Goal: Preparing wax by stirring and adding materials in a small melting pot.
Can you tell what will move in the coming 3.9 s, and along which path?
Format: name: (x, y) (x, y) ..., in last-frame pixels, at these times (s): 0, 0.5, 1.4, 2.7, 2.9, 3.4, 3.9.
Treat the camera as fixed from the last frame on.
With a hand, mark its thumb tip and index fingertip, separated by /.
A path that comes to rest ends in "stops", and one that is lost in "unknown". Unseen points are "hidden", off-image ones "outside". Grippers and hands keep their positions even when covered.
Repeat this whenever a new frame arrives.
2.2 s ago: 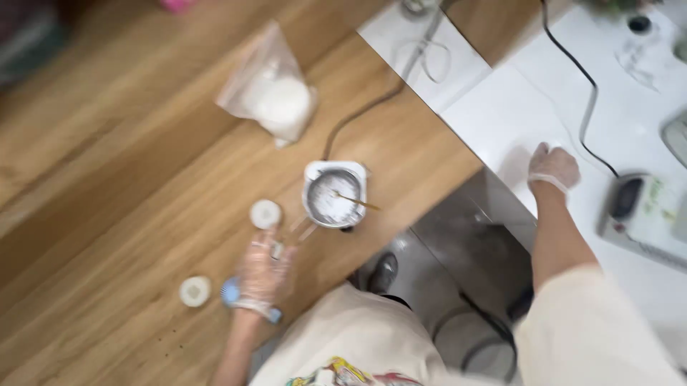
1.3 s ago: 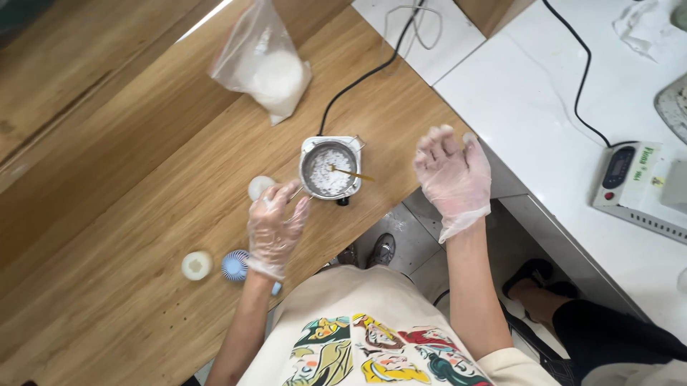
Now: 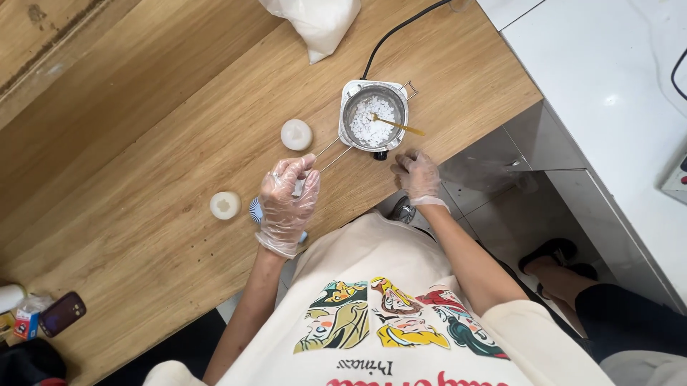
small steel melting pot with wire handle: (375, 118) (375, 118) (375, 118) (398, 128) (399, 132) (398, 134) (398, 139)
thin gold stirring spoon: (397, 124) (397, 124) (397, 124) (417, 137) (409, 135) (409, 141) (414, 133)
left hand: (316, 174)/(312, 159) (317, 171)/(314, 158) (343, 175)/(342, 162) (349, 181)/(337, 150) (350, 180)/(337, 151) (352, 182)/(350, 158) (352, 183)/(349, 161)
right hand: (393, 167)/(398, 160) (425, 165)/(424, 166) (466, 188)/(466, 187) (428, 127)/(435, 119) (420, 125)/(416, 122) (423, 136)/(417, 132) (424, 128)/(419, 127)

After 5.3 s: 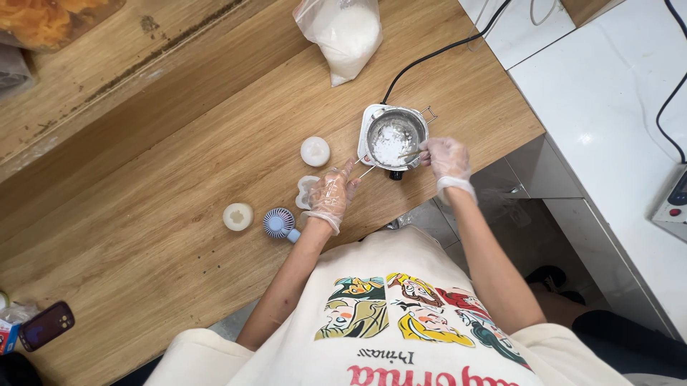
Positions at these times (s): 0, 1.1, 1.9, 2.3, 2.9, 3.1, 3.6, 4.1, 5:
thin gold stirring spoon: (416, 151) (415, 135) (414, 150) (417, 138) (421, 133) (415, 134) (400, 136) (408, 130) (403, 135)
right hand: (428, 143)/(423, 145) (428, 142)/(423, 137) (426, 148)/(422, 148) (434, 141)/(430, 138) (425, 141)/(420, 135) (415, 141)/(410, 137) (406, 134)/(401, 134) (412, 131)/(406, 133) (408, 137)/(403, 137)

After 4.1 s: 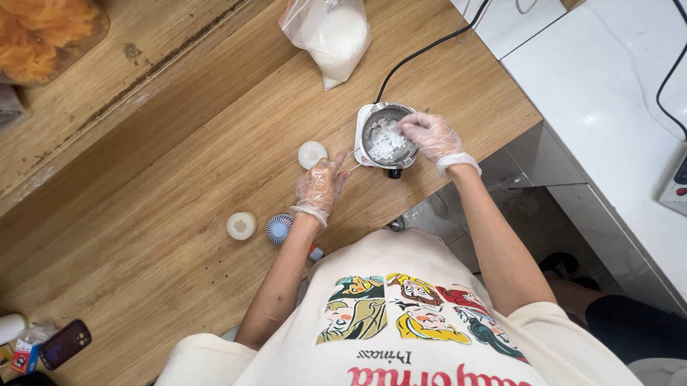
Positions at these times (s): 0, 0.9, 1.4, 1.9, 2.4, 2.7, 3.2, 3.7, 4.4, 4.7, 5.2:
thin gold stirring spoon: (395, 129) (392, 134) (388, 136) (414, 132) (416, 121) (403, 136) (402, 147) (412, 144) (399, 141) (402, 130) (396, 148)
right hand: (403, 129)/(397, 131) (400, 135)/(395, 136) (397, 139)/(392, 136) (423, 126)/(419, 127) (427, 126)/(422, 123) (415, 133)/(411, 135) (415, 137)/(413, 142) (419, 141)/(417, 145) (412, 140)/(408, 141) (412, 137)/(407, 135) (410, 145)/(406, 147)

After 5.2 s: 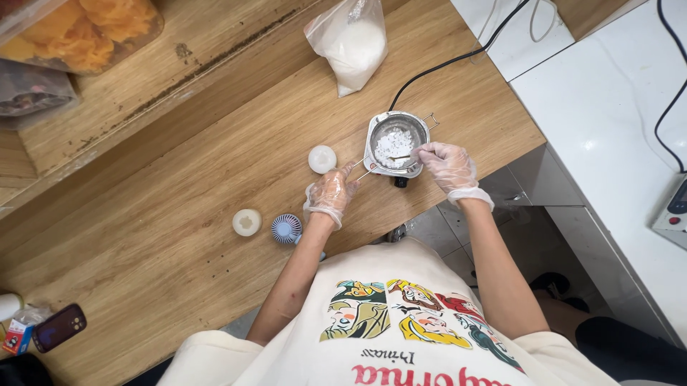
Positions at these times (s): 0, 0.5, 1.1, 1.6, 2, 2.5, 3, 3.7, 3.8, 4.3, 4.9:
thin gold stirring spoon: (405, 157) (416, 148) (442, 152) (441, 152) (435, 154) (426, 130) (417, 147) (421, 142) (420, 137) (403, 148) (408, 149)
left hand: (359, 183)/(352, 164) (375, 189)/(367, 175) (407, 180)/(411, 186) (414, 179)/(411, 181) (416, 181)/(412, 183) (395, 202)/(392, 196) (348, 190)/(338, 162) (347, 185)/(352, 164) stops
right hand: (418, 155)/(414, 156) (435, 147)/(429, 145) (465, 154)/(460, 151) (464, 154)/(459, 151) (458, 153)/(453, 150) (437, 140)/(433, 136) (424, 149)/(421, 148) (423, 147)/(419, 143) (428, 144)/(426, 141) (416, 151)/(411, 149) (419, 151)/(414, 151)

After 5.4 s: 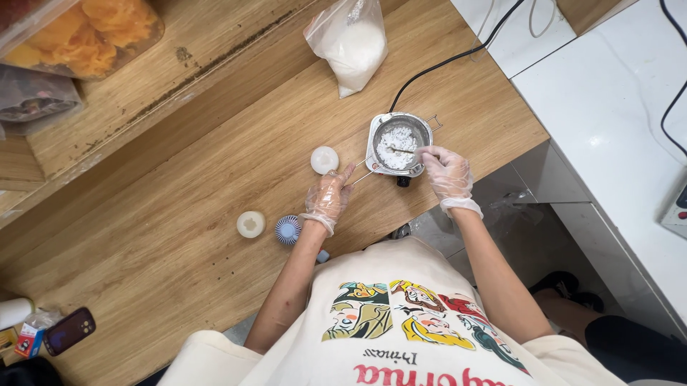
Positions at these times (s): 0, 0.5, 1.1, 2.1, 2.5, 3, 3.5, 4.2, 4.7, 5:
thin gold stirring spoon: (408, 151) (412, 147) (408, 145) (429, 136) (413, 163) (420, 146) (418, 138) (423, 132) (425, 129) (430, 146)
right hand: (423, 156)/(417, 154) (423, 154)/(419, 151) (416, 153)/(412, 150) (438, 144)/(434, 141) (430, 154)/(426, 157) (432, 150)/(427, 149) (430, 144)/(425, 142) (430, 138)/(426, 135) (433, 134)/(429, 134) (441, 139)/(437, 143)

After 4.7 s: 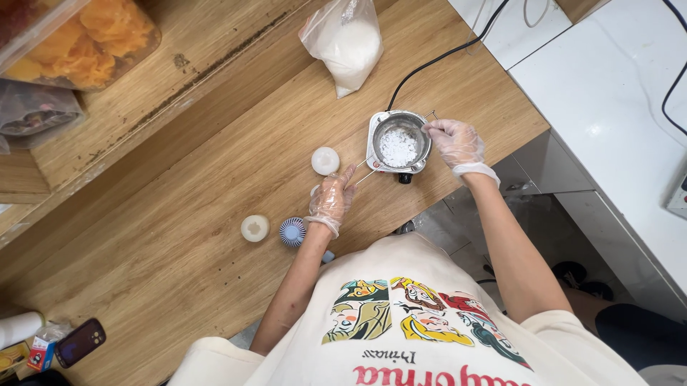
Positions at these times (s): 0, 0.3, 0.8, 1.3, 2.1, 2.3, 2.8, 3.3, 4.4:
thin gold stirring spoon: (422, 128) (428, 144) (420, 136) (419, 159) (419, 151) (427, 144) (421, 148) (419, 147) (421, 155)
right hand: (430, 132)/(426, 132) (439, 136)/(435, 141) (434, 133)/(428, 135) (434, 147)/(428, 152) (431, 148)/(424, 148) (438, 146)/(434, 143) (433, 148)/(428, 149) stops

